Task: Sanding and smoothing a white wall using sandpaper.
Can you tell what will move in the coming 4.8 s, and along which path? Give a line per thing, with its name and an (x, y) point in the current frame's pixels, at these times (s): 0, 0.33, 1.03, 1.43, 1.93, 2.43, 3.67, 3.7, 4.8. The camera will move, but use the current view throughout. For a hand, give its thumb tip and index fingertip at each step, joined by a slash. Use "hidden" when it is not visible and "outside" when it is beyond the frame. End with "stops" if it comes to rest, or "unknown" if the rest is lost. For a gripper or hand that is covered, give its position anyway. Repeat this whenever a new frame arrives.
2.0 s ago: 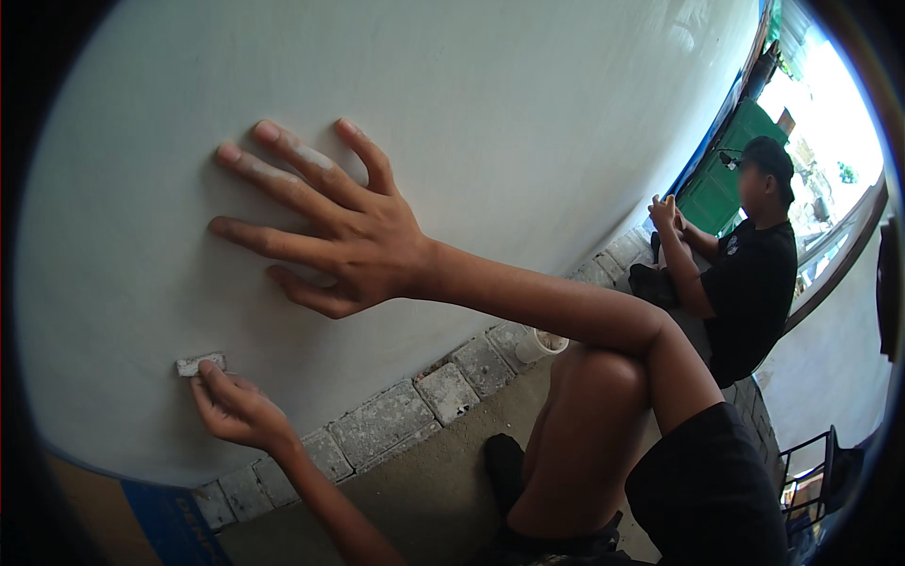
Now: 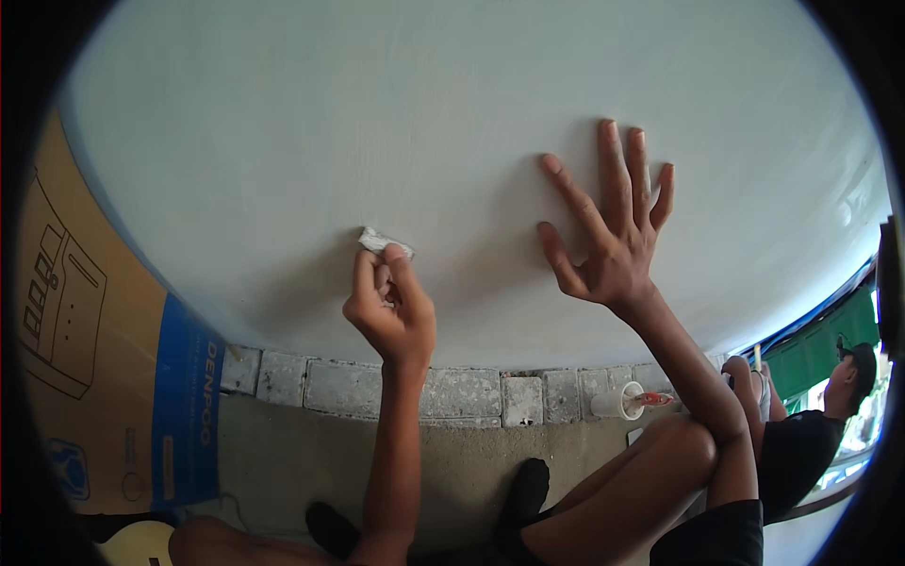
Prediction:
small folded white sandpaper: (385, 243) (429, 261) (352, 245) (369, 249) (360, 248) (372, 250) (421, 260) (417, 257) (354, 244)
left hand: (394, 250)/(399, 264) (435, 266)/(432, 268) (366, 251)/(376, 256) (377, 254)/(383, 259) (370, 253)/(376, 256) (382, 255)/(387, 254) (416, 259)/(418, 268) (423, 260)/(424, 269) (368, 244)/(374, 251)
right hand: (545, 221)/(538, 157) (515, 240)/(500, 179) (518, 243)/(498, 190) (517, 242)/(500, 188) (516, 240)/(490, 189) (515, 239)/(494, 188) (524, 238)/(506, 186) (524, 238)/(506, 187) unknown

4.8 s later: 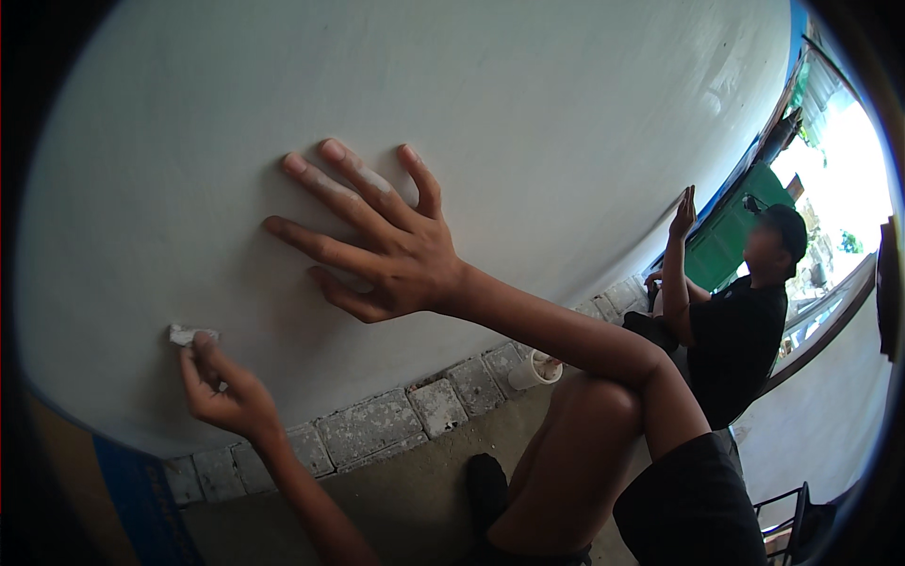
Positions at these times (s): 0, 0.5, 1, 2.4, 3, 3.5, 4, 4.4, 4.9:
small folded white sandpaper: (192, 337) (183, 340) (199, 331) (198, 314) (234, 311) (217, 320) (200, 318) (117, 150) hidden
left hand: (202, 332)/(213, 334) (188, 337)/(204, 337) (206, 330)/(221, 334) (211, 315)/(223, 319) (252, 308)/(260, 318) (229, 317)/(236, 317) (212, 317)/(219, 318) (131, 146)/(127, 173) unknown

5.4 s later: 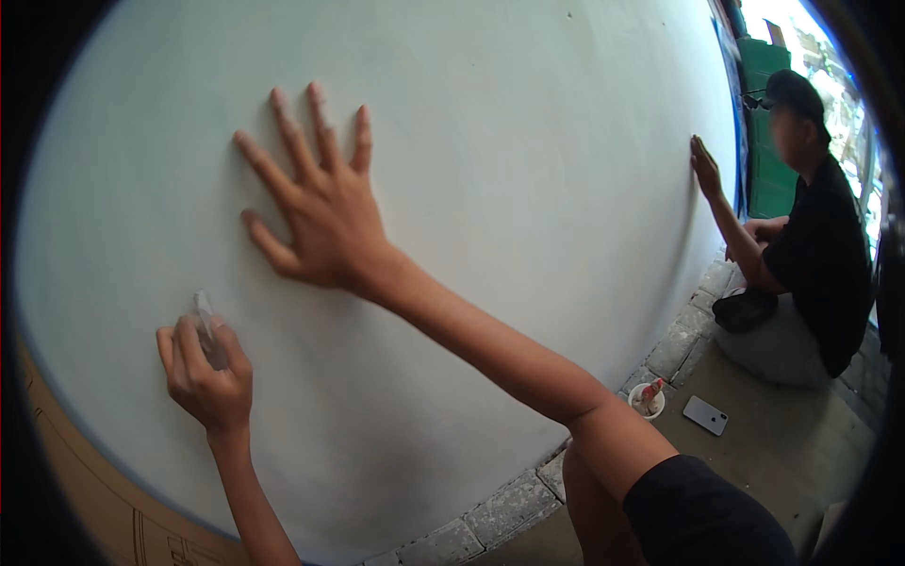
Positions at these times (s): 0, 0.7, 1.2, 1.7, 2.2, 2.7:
small folded white sandpaper: (205, 313) (139, 354) (181, 346) (208, 342) (197, 344) (251, 342)
left hand: (211, 314)/(205, 327) (142, 355)/(144, 365) (187, 346)/(187, 370) (213, 340)/(215, 366) (199, 345)/(200, 370) (252, 344)/(244, 367)
right hand: (256, 217)/(250, 133) (287, 193)/(277, 118) (280, 243)/(248, 176) (273, 270)/(238, 201) (354, 126)/(357, 59) (283, 251)/(252, 181)

